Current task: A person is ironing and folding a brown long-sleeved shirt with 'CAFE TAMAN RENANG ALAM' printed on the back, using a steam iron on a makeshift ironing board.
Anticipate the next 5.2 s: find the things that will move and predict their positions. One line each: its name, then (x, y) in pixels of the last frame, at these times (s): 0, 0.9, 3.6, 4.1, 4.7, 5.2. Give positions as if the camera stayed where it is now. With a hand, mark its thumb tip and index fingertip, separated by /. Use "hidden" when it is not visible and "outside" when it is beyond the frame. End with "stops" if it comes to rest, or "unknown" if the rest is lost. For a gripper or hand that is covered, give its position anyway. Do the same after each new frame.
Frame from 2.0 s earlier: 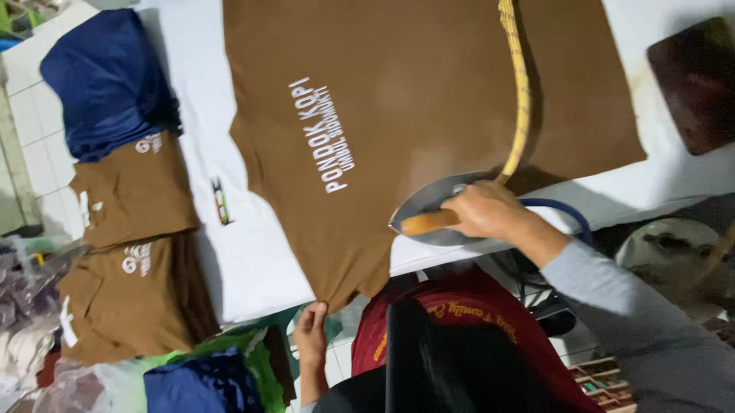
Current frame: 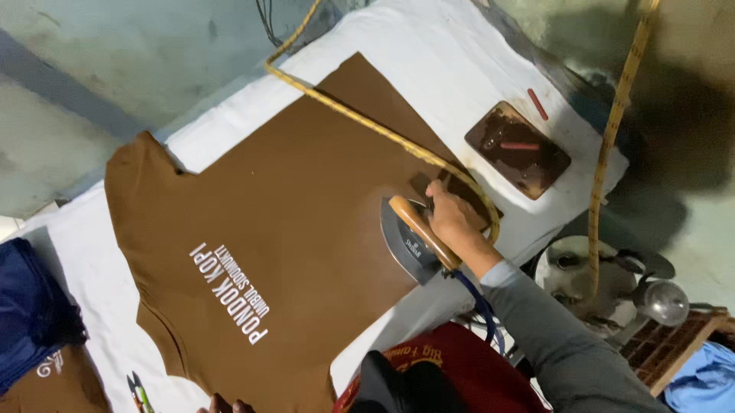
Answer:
brown printed polo shirt: (304, 247) (304, 247) (304, 247) (304, 247) (304, 247) (321, 215)
steam iron with wooden handle: (416, 237) (493, 158) (517, 146) stops
small red stick: (537, 103) (537, 103) (546, 194) (538, 197) (515, 194) (515, 194)
right hand: (428, 216)/(432, 200) (502, 166)/(506, 148) (550, 208)/(553, 218) (542, 206)/(542, 212) (445, 234)/(451, 206) (489, 202)/(497, 189)

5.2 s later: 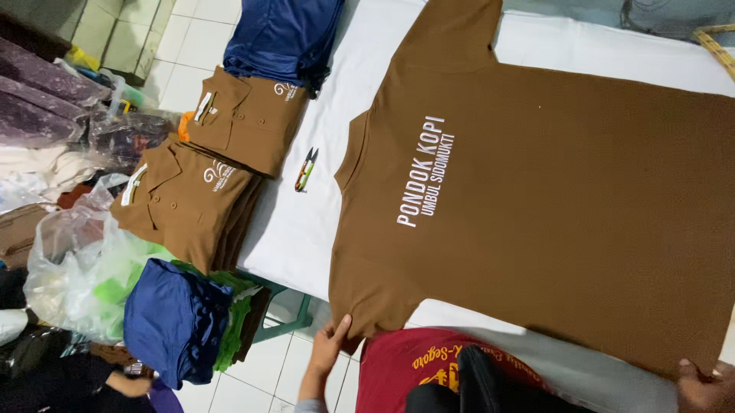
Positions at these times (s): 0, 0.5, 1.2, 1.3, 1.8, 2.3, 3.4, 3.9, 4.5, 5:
brown printed polo shirt: (528, 195) (530, 189) (551, 172) (557, 164) (547, 162) (525, 161) (531, 165) (524, 138) (517, 155) (510, 163)
left hand: (349, 324)/(351, 326) (309, 278)/(316, 277) (397, 148)/(382, 124) (423, 159)/(408, 140) (470, 220)/(437, 190) (354, 205)/(343, 196) (418, 204)/(404, 172) (424, 149)/(406, 118) (444, 134)/(415, 91) (478, 174)/(458, 135)
right hand: (683, 361)/(711, 363) outside outside outside (683, 258)/(725, 240) (574, 217)/(569, 210) (448, 98)/(466, 89) (435, 87)/(441, 79) (453, 91)/(466, 88) (454, 103)/(476, 102)

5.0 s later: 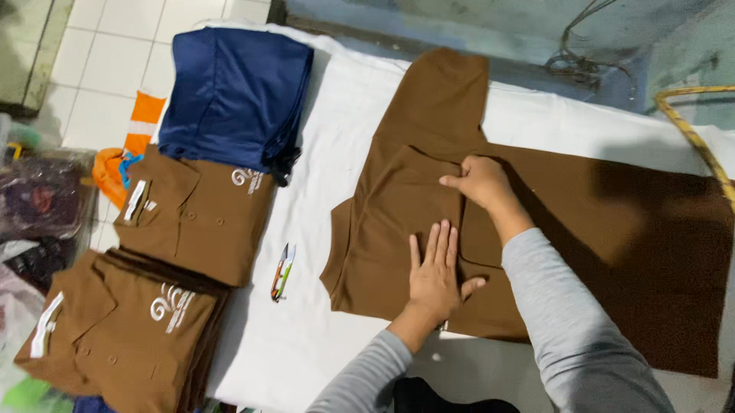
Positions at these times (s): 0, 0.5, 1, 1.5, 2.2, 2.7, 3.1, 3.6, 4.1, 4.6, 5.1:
brown printed polo shirt: (500, 241) (520, 243) (531, 249) (531, 249) (523, 240) (537, 279) (526, 281) (526, 279) (527, 294) (518, 278) (532, 283)
left hand: (484, 284)/(454, 232) (370, 215)/(382, 232) (378, 245)/(364, 215) (393, 249)/(375, 217) (363, 197)/(362, 173) (353, 195)/(357, 199) (340, 187)/(346, 184) (360, 194)/(354, 187) (467, 261)/(445, 222) (460, 274)/(445, 225) (436, 257)/(418, 213)
right hand: (441, 187)/(462, 181) (436, 296)/(412, 287) (419, 271)/(427, 237) (471, 248)/(479, 216) (631, 193)/(623, 170) (647, 331)/(620, 296) (519, 200)/(537, 188) (435, 365)/(422, 341) (666, 267)/(693, 273) (722, 341)/(732, 336) (709, 288)/outside

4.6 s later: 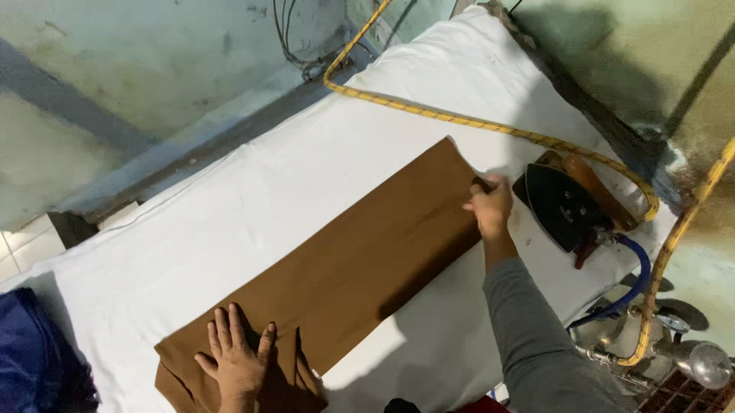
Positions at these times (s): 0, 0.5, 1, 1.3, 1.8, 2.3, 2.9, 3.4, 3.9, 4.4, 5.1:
brown printed polo shirt: (345, 275) (344, 276) (344, 276) (347, 283) (334, 294) (333, 299) (332, 294) (343, 278) stops
green and orange thread snips: outside outside outside outside outside outside outside outside outside outside (285, 380)
left hand: (273, 334)/(233, 311) (235, 348)/(188, 334) (256, 391)/(219, 378) (267, 396)/(233, 377) outside outside outside/(190, 405) (201, 406)/(204, 412) (195, 366)/(170, 353) outside (296, 382)/(283, 394)
right hand: (478, 192)/(481, 182) (425, 177)/(443, 148) (355, 303)/(350, 294) outside (344, 401)/(345, 398) outside (251, 340)/(259, 316) (288, 340)/(276, 310) (237, 377)/(226, 337) (286, 350)/(274, 340) (321, 348)/(320, 343)

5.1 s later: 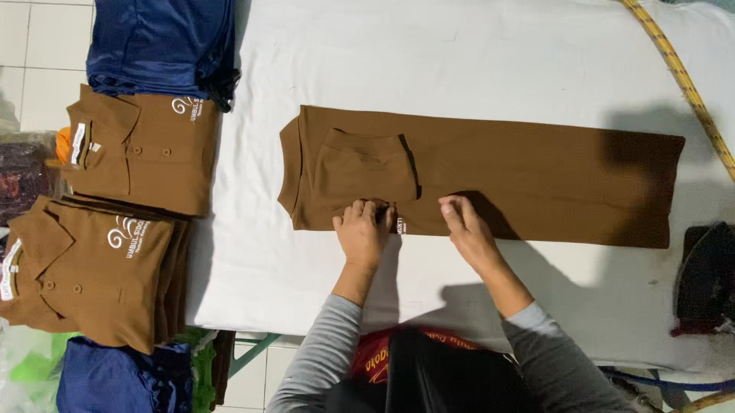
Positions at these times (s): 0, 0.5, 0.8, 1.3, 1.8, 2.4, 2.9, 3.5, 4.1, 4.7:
steam iron with wooden handle: (707, 279) (707, 279) (707, 279) (707, 279) (707, 279) (707, 279) (707, 279) (707, 279) (707, 279) outside
green and orange thread snips: (380, 211) (398, 208) (400, 206) (401, 229) (405, 186) (403, 138) (416, 123) (278, 211) (223, 198) (223, 198)
left hand: (392, 219)/(377, 219) (395, 224)/(386, 226) (396, 224)/(387, 225) (390, 257)/(379, 264) (379, 139)/(380, 133) (385, 123)/(379, 127) (372, 152)/(370, 163) (290, 214)/(287, 211) (376, 179)/(345, 138) (397, 190)/(365, 133)
right hand: (448, 210)/(440, 207) (408, 213)/(408, 221) (404, 208)/(405, 216) (408, 228)/(410, 230) (394, 196)/(392, 178) (405, 149)/(408, 139) (411, 133)/(417, 126) (427, 214)/(418, 211) (376, 196)/(385, 152) outside

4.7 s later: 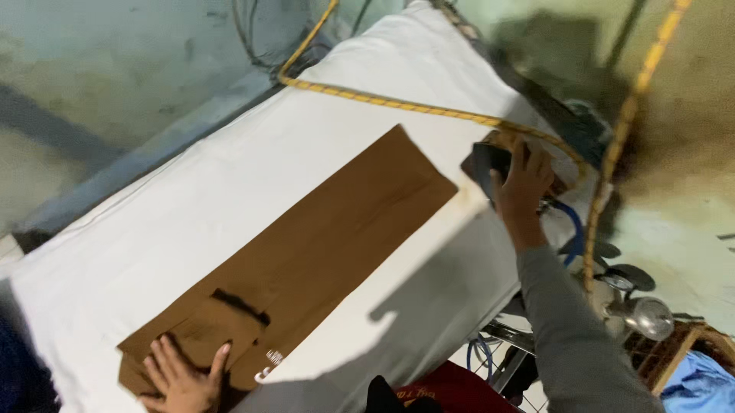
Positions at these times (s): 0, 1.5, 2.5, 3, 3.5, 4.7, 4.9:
brown printed polo shirt: (299, 270) (299, 270) (299, 270) (299, 270) (299, 270) (300, 278) (260, 314)
steam iron with wooden handle: (511, 170) (217, 365) (273, 324) (465, 199) (510, 175) (477, 192) (477, 192)
left hand: (229, 352)/(163, 343) outside outside unknown
right hand: (488, 177)/(510, 150) (206, 388)/(196, 371) (267, 346)/(251, 302) (453, 200)/(474, 157) (538, 136)/(540, 128) (398, 186)/(395, 168) (331, 258)/(331, 226)

